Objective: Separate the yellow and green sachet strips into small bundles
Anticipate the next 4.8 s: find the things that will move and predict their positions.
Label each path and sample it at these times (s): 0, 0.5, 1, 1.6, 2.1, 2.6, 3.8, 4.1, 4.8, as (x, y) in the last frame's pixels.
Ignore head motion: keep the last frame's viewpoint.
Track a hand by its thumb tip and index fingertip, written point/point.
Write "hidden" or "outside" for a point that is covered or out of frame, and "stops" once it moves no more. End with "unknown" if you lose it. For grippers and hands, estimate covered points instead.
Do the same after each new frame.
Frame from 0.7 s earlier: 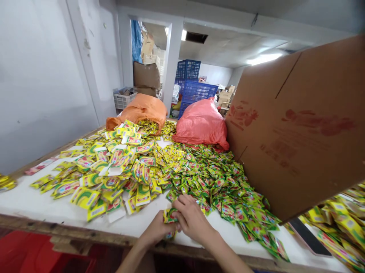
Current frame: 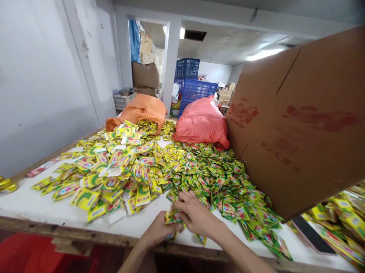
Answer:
small yellow-green carton: (172, 223) (168, 219) (168, 223) (169, 226) (169, 229) (169, 232) hidden hidden hidden
small yellow-green carton: hidden hidden hidden hidden hidden hidden hidden (119, 159) (151, 220)
left hand: (182, 225)/(183, 227) (176, 224)/(179, 218) (176, 224)/(177, 211) (167, 221)/(169, 218) (166, 222)/(170, 219) (167, 229)/(171, 225) (128, 175)/(119, 165) (124, 169)/(114, 157) (145, 229)/(156, 198)
right hand: (179, 214)/(174, 214) (171, 212)/(170, 206) (172, 219)/(170, 215) (175, 221)/(170, 219) (176, 223)/(171, 218) (175, 231)/(171, 226) unknown

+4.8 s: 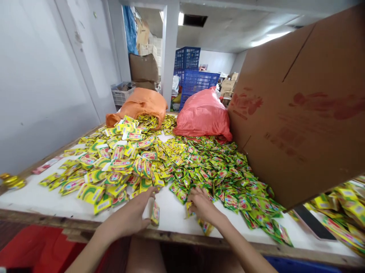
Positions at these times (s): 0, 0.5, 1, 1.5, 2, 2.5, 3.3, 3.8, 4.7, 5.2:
small yellow-green carton: (155, 212) (166, 206) (162, 210) (163, 212) (167, 215) (167, 215) (167, 213) (169, 212) (173, 213) (173, 216)
bunch of yellow and green sachets: (190, 206) (182, 200) (186, 197) (185, 209) (184, 217) (186, 214) (177, 191) (176, 194) (175, 197) hidden
left hand: (149, 220)/(159, 190) (173, 215)/(175, 203) (170, 205)/(171, 203) (170, 206)/(171, 199) (175, 209)/(175, 200) (172, 208)/(173, 199) (175, 212)/(177, 201) (173, 210)/(176, 196) (179, 210)/(179, 197) (173, 208)/(166, 195)
right hand: (188, 208)/(188, 206) (184, 204)/(183, 203) (189, 200)/(184, 194) (188, 207)/(187, 204) (179, 217)/(181, 218) (184, 211)/(186, 214) (175, 186)/(179, 194) (176, 185)/(180, 195) (178, 199)/(178, 202) (181, 207)/(181, 200)

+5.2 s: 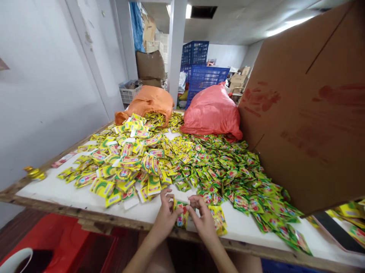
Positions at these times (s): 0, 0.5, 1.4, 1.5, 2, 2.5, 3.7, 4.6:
small yellow-green carton: hidden hidden hidden hidden hidden hidden (152, 190) (175, 209)
left hand: (182, 206)/(174, 193) (177, 205)/(179, 195) (178, 206)/(181, 204) (177, 208)/(180, 204) (179, 208)/(175, 198) (177, 208)/(179, 205) (146, 191)/(162, 185) (183, 199)/(181, 192)
right hand: (189, 205)/(189, 199) (188, 203)/(185, 195) (185, 209)/(182, 204) (185, 211)/(183, 204) (179, 203)/(179, 206) (183, 209)/(181, 205) unknown

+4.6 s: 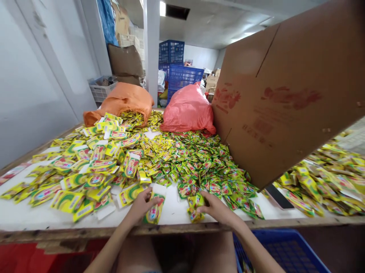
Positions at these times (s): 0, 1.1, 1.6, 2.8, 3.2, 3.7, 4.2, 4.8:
small yellow-green carton: (155, 206) (168, 211) (166, 205) (167, 207) (168, 207) (169, 208) (169, 210) (170, 212)
bunch of yellow and green sachets: (197, 205) (189, 206) (183, 193) (169, 192) (170, 193) hidden hidden hidden
left hand: (161, 196)/(160, 189) (178, 207)/(179, 198) (173, 200)/(174, 194) (177, 205)/(179, 203) (177, 203)/(179, 205) (176, 208)/(174, 192) (170, 204)/(168, 200) (169, 202)/(172, 201)
right hand: (199, 208)/(196, 199) (188, 206)/(186, 201) (182, 192)/(183, 185) (173, 191)/(169, 190) (171, 189)/(169, 188) (173, 202)/(170, 201) stops

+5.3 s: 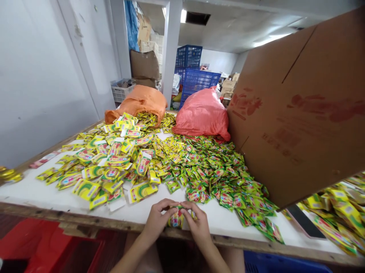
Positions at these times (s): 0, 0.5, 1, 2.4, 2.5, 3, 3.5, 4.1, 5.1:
small yellow-green carton: (143, 192) (144, 194) (143, 207) (165, 211) (161, 210) (168, 212) (167, 208) (167, 208) (165, 211)
bunch of yellow and green sachets: hidden hidden (196, 198) (182, 217) (178, 220) (177, 194) (172, 193) (170, 197) hidden
left hand: (177, 208)/(180, 206) (142, 197)/(143, 185) (150, 202)/(148, 194) (173, 206)/(173, 202) (170, 204)/(170, 203) (179, 214)/(182, 204) (177, 212)/(179, 208) (177, 210)/(178, 208) (166, 203)/(165, 191)

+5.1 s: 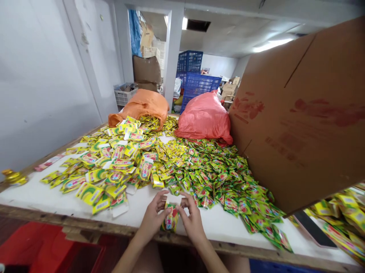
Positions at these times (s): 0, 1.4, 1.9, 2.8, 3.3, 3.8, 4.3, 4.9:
small yellow-green carton: (157, 180) (155, 182) (159, 207) (149, 199) (156, 203) (157, 208) (174, 216) (175, 214)
bunch of yellow and green sachets: hidden hidden (173, 183) (175, 197) (178, 204) (182, 210) (186, 223) (185, 199)
left hand: (171, 207)/(170, 195) (156, 184)/(150, 178) (158, 216)/(153, 203) (159, 200)/(153, 196) (164, 202)/(161, 200) (166, 208)/(166, 204) (179, 222)/(180, 217) (181, 222)/(179, 220)
right hand: (179, 205)/(178, 196) (234, 231)/(231, 227) (174, 187)/(175, 179) (177, 197)/(176, 199) (181, 202)/(181, 194) (184, 216)/(178, 205) (187, 227)/(185, 221) (185, 198)/(184, 193)

